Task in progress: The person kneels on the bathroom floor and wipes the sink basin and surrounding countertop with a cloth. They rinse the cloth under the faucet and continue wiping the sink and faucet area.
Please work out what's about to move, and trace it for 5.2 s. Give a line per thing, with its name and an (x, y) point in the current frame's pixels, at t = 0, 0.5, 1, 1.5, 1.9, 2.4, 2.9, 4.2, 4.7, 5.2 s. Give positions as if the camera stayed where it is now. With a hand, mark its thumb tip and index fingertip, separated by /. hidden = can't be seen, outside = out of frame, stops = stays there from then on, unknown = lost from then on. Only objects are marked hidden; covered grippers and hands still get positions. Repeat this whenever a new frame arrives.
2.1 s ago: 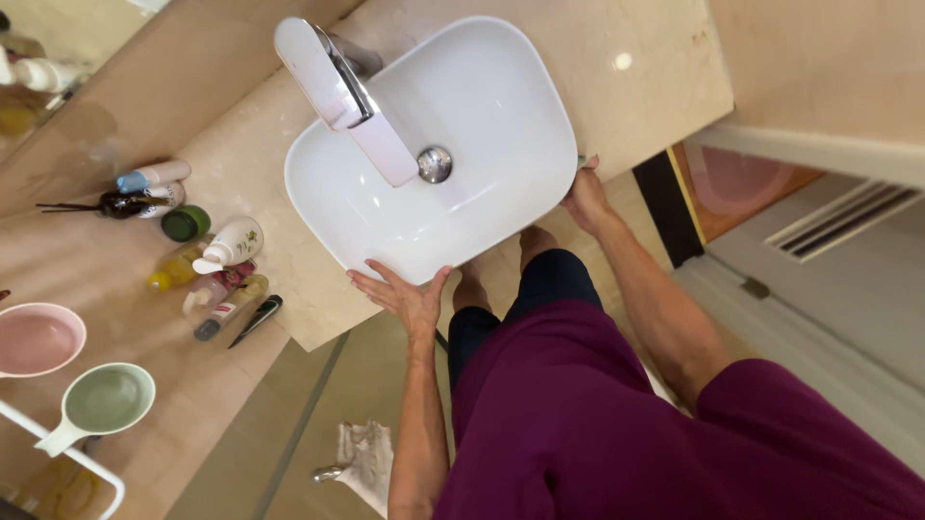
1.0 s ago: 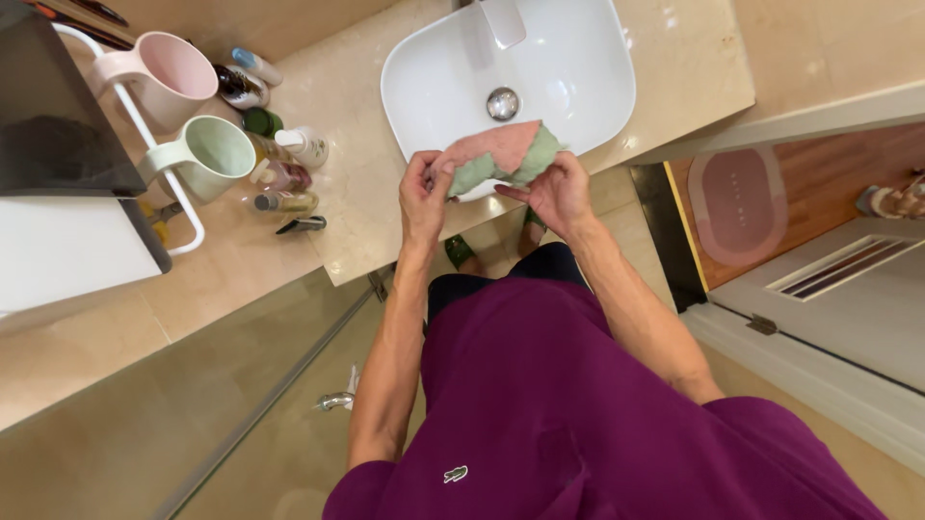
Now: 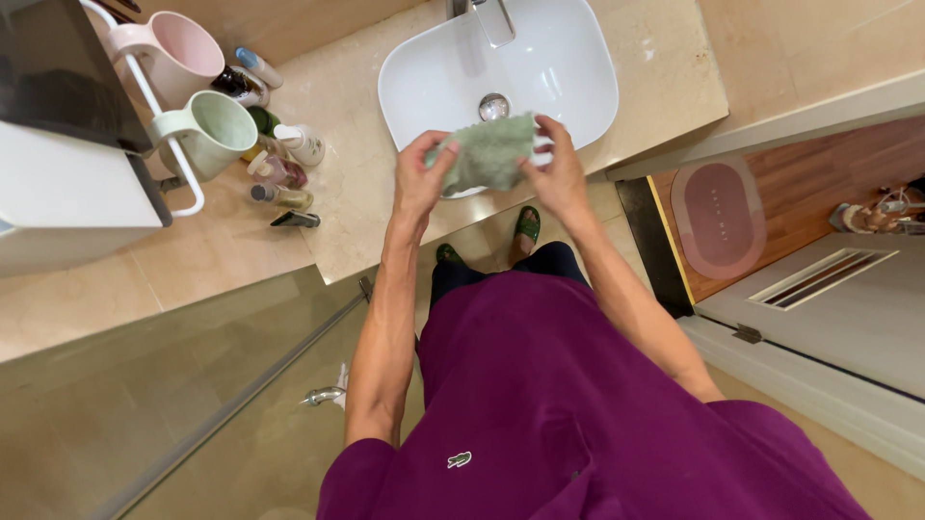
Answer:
green and pink cleaning cloth: (487, 153) (447, 173) (420, 203) (399, 128) (423, 33) (419, 30) (397, 26) (396, 45) outside outside
left hand: (459, 145)/(461, 146) (403, 170)/(397, 161) (393, 209)/(410, 190) (423, 140)/(399, 128) (424, 58)/(416, 45) (417, 26)/(428, 36) (438, 20)/(438, 30) (430, 47)/(426, 32) outside outside
right hand: (517, 160)/(533, 124) (460, 190)/(473, 177) (440, 232)/(430, 207) (587, 149)/(602, 133) (605, 124)/(615, 110) (598, 121)/(608, 109) (599, 119)/(611, 108) (599, 120)/(615, 99) stops

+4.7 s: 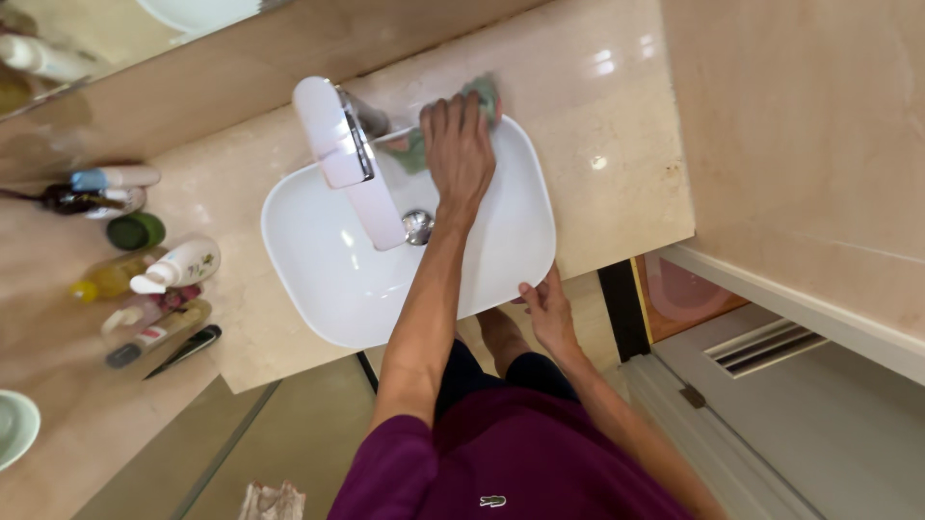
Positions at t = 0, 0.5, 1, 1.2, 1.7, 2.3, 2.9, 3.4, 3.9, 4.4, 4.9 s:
green and pink cleaning cloth: (451, 121) (434, 110) (437, 122) (429, 115) (408, 140) (420, 145) (312, 199) (318, 200) (318, 349) (324, 388) (315, 399)
left hand: (481, 119)/(472, 94) (499, 111)/(478, 111) (527, 116)/(510, 119) (464, 76)/(450, 95) (465, 90)/(451, 116) (404, 168)/(409, 129) (289, 225)/(285, 208) (312, 219)/(308, 214) (327, 364)/(320, 353) (320, 397)/(305, 383) (309, 403)/(284, 399)
right hand: (526, 284)/(548, 251) (526, 282)/(548, 249) (518, 282)/(539, 250) (517, 284)/(539, 252) (524, 283)/(545, 251) (529, 280)/(549, 248) (532, 278)/(548, 249) (533, 282)/(549, 257) (407, 354)/(402, 308) (335, 404)/(345, 387) (333, 415)/(344, 390)

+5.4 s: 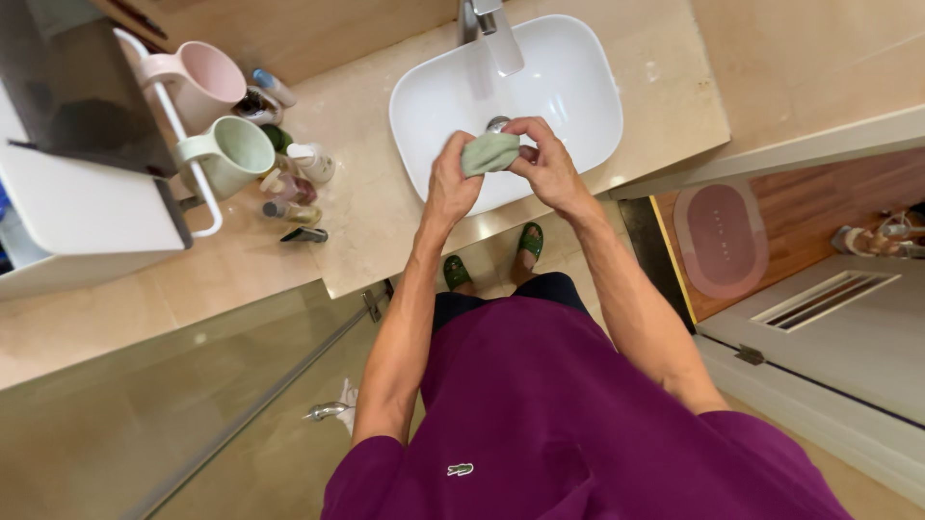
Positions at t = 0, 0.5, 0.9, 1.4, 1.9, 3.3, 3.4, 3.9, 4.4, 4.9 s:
green and pink cleaning cloth: (490, 152) (538, 165) (540, 178) (526, 143) (517, 117) hidden hidden (495, 120) (458, 131) (548, 131)
left hand: (478, 166)/(478, 143) (535, 182)/(533, 151) (554, 160)/(549, 140) (512, 138)/(506, 142) (499, 115)/(494, 116) (491, 118)/(479, 119) (490, 115)/(477, 118) (483, 113)/(472, 111) (470, 150)/(451, 139) (545, 146)/(538, 144)
right hand: (500, 162)/(501, 135) (510, 174)/(508, 148) (525, 147)/(505, 136) (536, 126)/(536, 124) (522, 138)/(525, 138) (510, 138)/(515, 139) (506, 140)/(513, 137) (491, 149)/(498, 141) (488, 147)/(501, 113) (569, 127)/(565, 121)

